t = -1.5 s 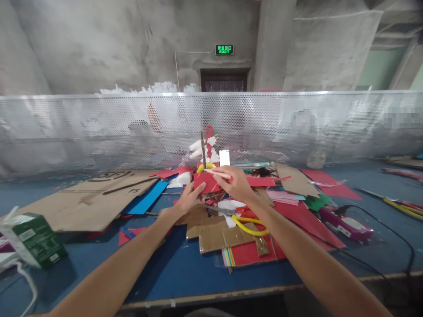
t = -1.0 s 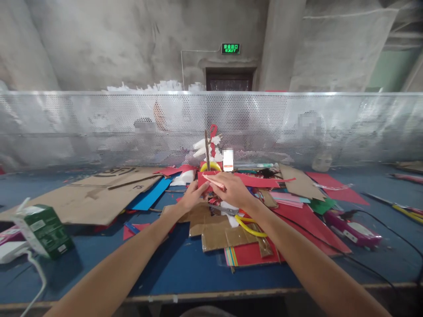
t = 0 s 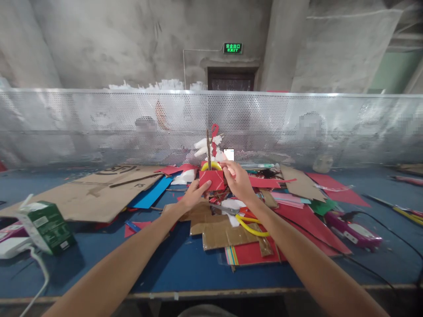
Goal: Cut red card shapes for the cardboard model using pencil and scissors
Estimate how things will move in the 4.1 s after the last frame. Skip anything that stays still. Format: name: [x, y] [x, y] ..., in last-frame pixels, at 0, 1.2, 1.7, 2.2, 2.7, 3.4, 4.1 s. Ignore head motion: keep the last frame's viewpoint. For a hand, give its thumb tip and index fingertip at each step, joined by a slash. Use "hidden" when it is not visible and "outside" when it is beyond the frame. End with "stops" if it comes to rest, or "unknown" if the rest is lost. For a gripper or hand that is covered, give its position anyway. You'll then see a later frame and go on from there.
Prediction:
pencil: [225, 165] [221, 171] [222, 171] [224, 167] [222, 175] [214, 178] [217, 180]
left hand: [212, 182]/[208, 193] [209, 173]/[207, 170] [212, 178]/[209, 173] stops
right hand: [222, 170]/[218, 165] [213, 179]/[215, 170] [213, 178]/[216, 170] [222, 168]/[224, 164] [219, 176]/[218, 178] [213, 181]/[206, 180] [215, 182]/[211, 183]

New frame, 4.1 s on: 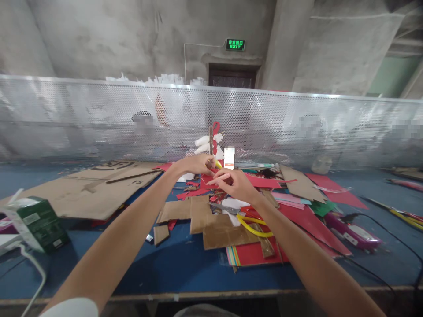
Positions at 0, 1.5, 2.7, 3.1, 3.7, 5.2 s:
small red card piece: [209, 182] [209, 182] [221, 175] [220, 180] [217, 181] [200, 177]
pencil: [219, 179] [232, 158] [233, 164] [231, 169] [228, 170] [226, 194]
brown cardboard model with upright post: [211, 153] [216, 153] [198, 174] [203, 169] stops
left hand: [214, 176]/[213, 169] [212, 175]/[212, 169] [180, 173]/[175, 176] unknown
right hand: [217, 181]/[213, 181] [234, 162]/[230, 161] [230, 172]/[232, 171] [228, 177]/[228, 175] [224, 179]/[224, 179] [250, 217]/[242, 207]

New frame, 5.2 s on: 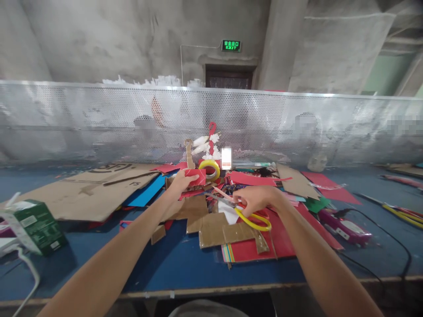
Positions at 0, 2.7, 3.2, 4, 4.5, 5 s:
scissors with yellow and red handles: [240, 209] hidden [228, 186] [225, 186] stops

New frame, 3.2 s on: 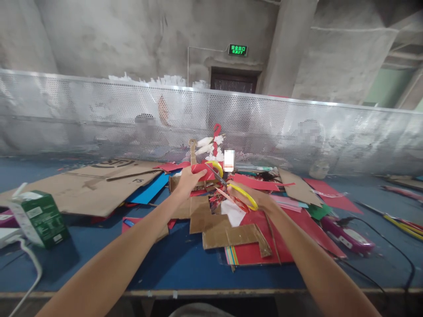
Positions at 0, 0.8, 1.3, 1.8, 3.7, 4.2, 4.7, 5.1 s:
right hand: [227, 189]/[233, 197] [221, 191]/[228, 193] [220, 189]/[231, 193] [220, 187]/[226, 192] [228, 187]/[231, 193] stops

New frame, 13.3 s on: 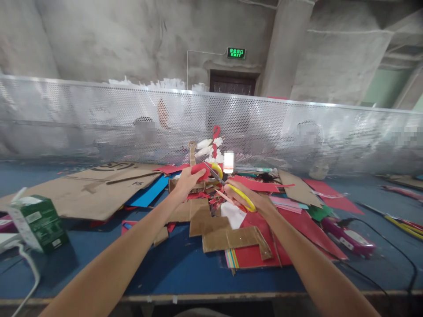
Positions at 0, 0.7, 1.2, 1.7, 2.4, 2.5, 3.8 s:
small red card piece: [201, 172] [201, 171] [201, 172] [202, 172] [216, 189] [216, 188] [205, 179]
scissors with yellow and red handles: [231, 187] [230, 187] hidden hidden [227, 214] stops
left hand: [206, 169]/[207, 172] [207, 169]/[207, 172] [207, 170]/[207, 173] [207, 170]/[205, 170] [219, 190]/[215, 186] [219, 187]/[215, 186] [209, 174]/[207, 178]

